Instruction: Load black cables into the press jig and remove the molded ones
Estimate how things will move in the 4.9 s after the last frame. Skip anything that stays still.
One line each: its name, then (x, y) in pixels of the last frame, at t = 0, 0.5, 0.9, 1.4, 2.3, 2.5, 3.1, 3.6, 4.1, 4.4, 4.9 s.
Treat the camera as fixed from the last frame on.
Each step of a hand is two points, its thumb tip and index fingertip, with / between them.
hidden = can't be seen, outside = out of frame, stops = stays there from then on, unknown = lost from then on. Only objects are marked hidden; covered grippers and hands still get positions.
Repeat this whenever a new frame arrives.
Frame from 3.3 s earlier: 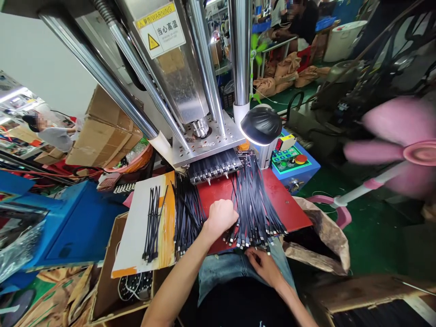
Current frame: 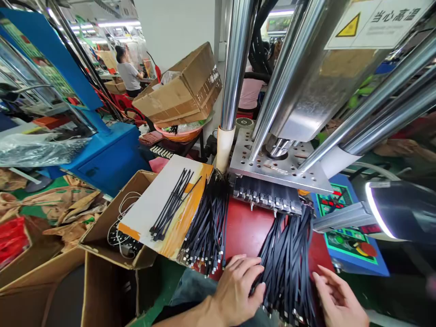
bunch of molded black cables: (267, 193) (267, 193) (262, 183) (291, 213) (255, 315) (252, 321) (193, 237) (177, 199) stops
flat black cable: hidden hidden hidden hidden hidden hidden hidden hidden (210, 245) (211, 256) (246, 254)
flat black cable: hidden hidden hidden hidden hidden hidden hidden hidden hidden (253, 269) (271, 267)
left hand: (263, 290)/(274, 273) (264, 291)/(273, 273) (268, 315)/(270, 296) (191, 255)/(203, 236) outside outside (179, 269)/(182, 274) (166, 237)/(166, 232) (213, 232)/(210, 242) (226, 241)/(218, 260) (252, 264)/(240, 279)
right hand: (314, 274)/(317, 270) (298, 247)/(293, 237) (274, 168)/(267, 164) (314, 242)/(306, 230) (420, 315)/(405, 300) outside (177, 220)/(184, 224) (228, 248)/(235, 244) (217, 241)/(215, 248) (234, 256)/(241, 265) (272, 259)/(272, 273)

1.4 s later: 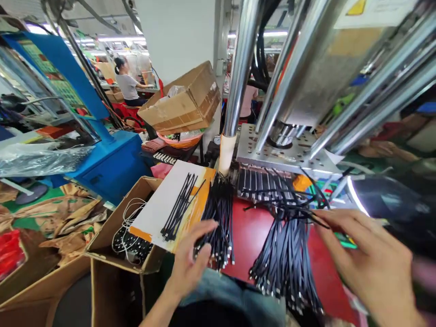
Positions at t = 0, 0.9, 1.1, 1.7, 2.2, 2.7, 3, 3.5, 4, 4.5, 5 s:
bunch of molded black cables: (293, 204) (267, 301) (265, 308) (205, 236) (185, 201) stops
flat black cable: hidden hidden hidden hidden hidden (221, 243) (224, 252) (255, 249) (257, 249) (257, 250) (255, 236)
flat black cable: hidden hidden hidden hidden hidden hidden (262, 263) (278, 261) (267, 255) (262, 252) (257, 237)
left hand: (210, 246)/(217, 230) outside outside (199, 260)/(199, 268) (181, 236)/(179, 232) (223, 230)/(220, 240) (237, 235)/(230, 254) (261, 256)/(251, 271) (270, 238)/(262, 258) (264, 265)/(254, 281) (259, 231)/(259, 234)
right hand: (313, 224)/(306, 217) (400, 281)/(389, 273) outside (193, 218)/(196, 223) (237, 245)/(242, 242) (226, 239)/(224, 246) (243, 251)/(250, 260) (278, 252)/(279, 265) (262, 262)/(269, 286) (267, 244)/(265, 246) (254, 240)/(256, 259)

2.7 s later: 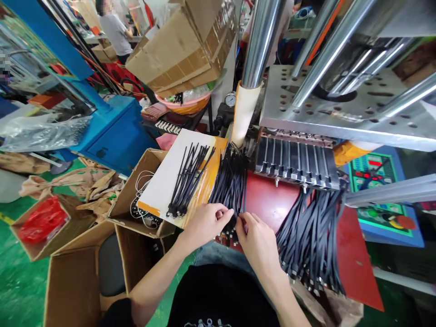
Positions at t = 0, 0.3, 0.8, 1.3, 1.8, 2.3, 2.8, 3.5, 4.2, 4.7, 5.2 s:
flat black cable: (230, 221) (242, 231) (278, 227) (285, 227) (283, 228) (287, 213) (287, 214) (272, 206) (269, 148) (267, 140) (267, 139)
flat black cable: hidden (281, 241) (302, 238) (294, 233) (291, 228) (290, 213) (291, 214) (276, 207) (276, 145) (276, 144) (275, 140)
left hand: (234, 209)/(230, 218) (252, 219)/(241, 236) (278, 239)/(264, 252) (294, 224)/(279, 241) (284, 253)/(269, 266) (281, 217)/(280, 219) (297, 208)/(284, 216) (294, 196)/(274, 198) (260, 144)/(264, 134) (261, 179)/(268, 168) (270, 181)/(272, 159)
right hand: (237, 217)/(234, 223) (256, 231)/(263, 238) (298, 234)/(296, 245) (281, 248)/(285, 268) (289, 230)/(282, 227) (273, 226)/(272, 244) (270, 234)/(264, 239) (259, 224)/(261, 241) (267, 143)/(277, 159) (265, 145)/(272, 150) (285, 163)/(270, 155)

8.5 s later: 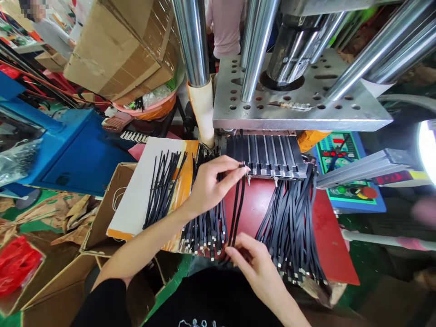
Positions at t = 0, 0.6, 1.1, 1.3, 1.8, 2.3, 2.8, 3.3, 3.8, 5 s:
flat black cable: (236, 209) (250, 157) (248, 147) (247, 146) (244, 168) (246, 149) stops
flat black cable: (240, 210) (255, 154) (259, 149) (255, 149) (252, 168) (254, 149) stops
flat black cable: hidden hidden hidden hidden hidden hidden (219, 212) (259, 253) (252, 245) (270, 157)
flat black cable: hidden hidden hidden hidden hidden hidden (282, 229) (268, 255) (259, 246) (275, 156)
left hand: (247, 174)/(250, 179) (243, 169)/(252, 161) (253, 185)/(257, 168) (256, 189)/(257, 166) (252, 140)/(249, 138) (215, 188)/(209, 190) (231, 209)/(221, 221) (263, 291)/(245, 287) (269, 230)/(265, 235) (264, 170)/(269, 162)
right hand: (228, 244)/(234, 261) (245, 144)/(255, 156) (251, 141)/(254, 143) (268, 156)/(255, 153) unknown

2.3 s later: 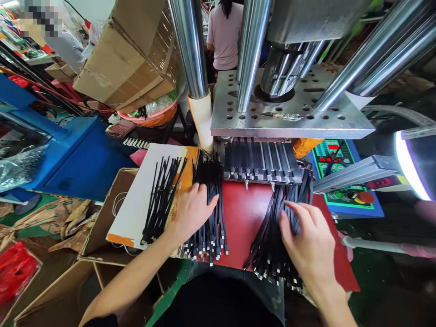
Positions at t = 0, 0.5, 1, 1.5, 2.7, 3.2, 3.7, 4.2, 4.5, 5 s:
flat black cable: hidden (218, 216) (258, 257) (252, 248) (269, 160) (269, 158) (268, 152) (266, 149) (266, 150) (264, 153)
flat black cable: hidden (279, 232) (267, 258) (258, 249) (274, 159) (275, 157) (277, 153) (277, 153) (275, 153) (273, 158)
left hand: (214, 192)/(208, 194) (229, 212)/(219, 224) (261, 294)/(243, 290) (265, 231)/(262, 238) (261, 175)/(266, 167) (263, 181)/(266, 173) (268, 179)/(270, 171) (270, 197)/(271, 170) (271, 197)/(270, 169) (273, 162)/(268, 146)
right hand: (277, 212)/(277, 200) (275, 236)/(274, 247) (255, 267)/(248, 263) (250, 249)/(241, 262) (263, 146)/(274, 164) (264, 150)/(274, 160) (267, 153)/(275, 160) (280, 175)/(270, 170) (275, 174)/(271, 170) (278, 154)/(267, 146)

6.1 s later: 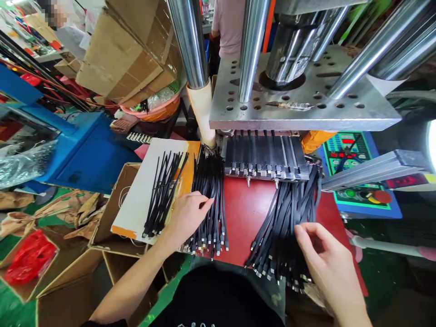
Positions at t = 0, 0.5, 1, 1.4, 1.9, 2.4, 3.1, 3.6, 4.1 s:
flat black cable: (213, 202) (258, 235) (260, 226) (255, 238) (249, 244) (289, 156) (292, 161) (286, 146) (288, 163)
flat black cable: (298, 227) (266, 259) (262, 231) (268, 253) (257, 250) (303, 161) (300, 159) (297, 149) (298, 163)
left hand: (212, 198)/(207, 213) (268, 274)/(252, 284) (266, 225)/(266, 218) (270, 225)/(274, 234) (291, 231)/(270, 233) (280, 143)/(275, 152) (284, 187)/(290, 171) (292, 188)/(294, 165) (292, 136)/(284, 131)
right hand: (294, 229)/(296, 241) (253, 286)/(257, 288) (251, 247)/(254, 266) (270, 242)/(263, 234) (254, 234)/(256, 249) (303, 189)/(316, 207) (288, 145)/(288, 147) (311, 166)/(292, 156) (300, 130)/(292, 126)

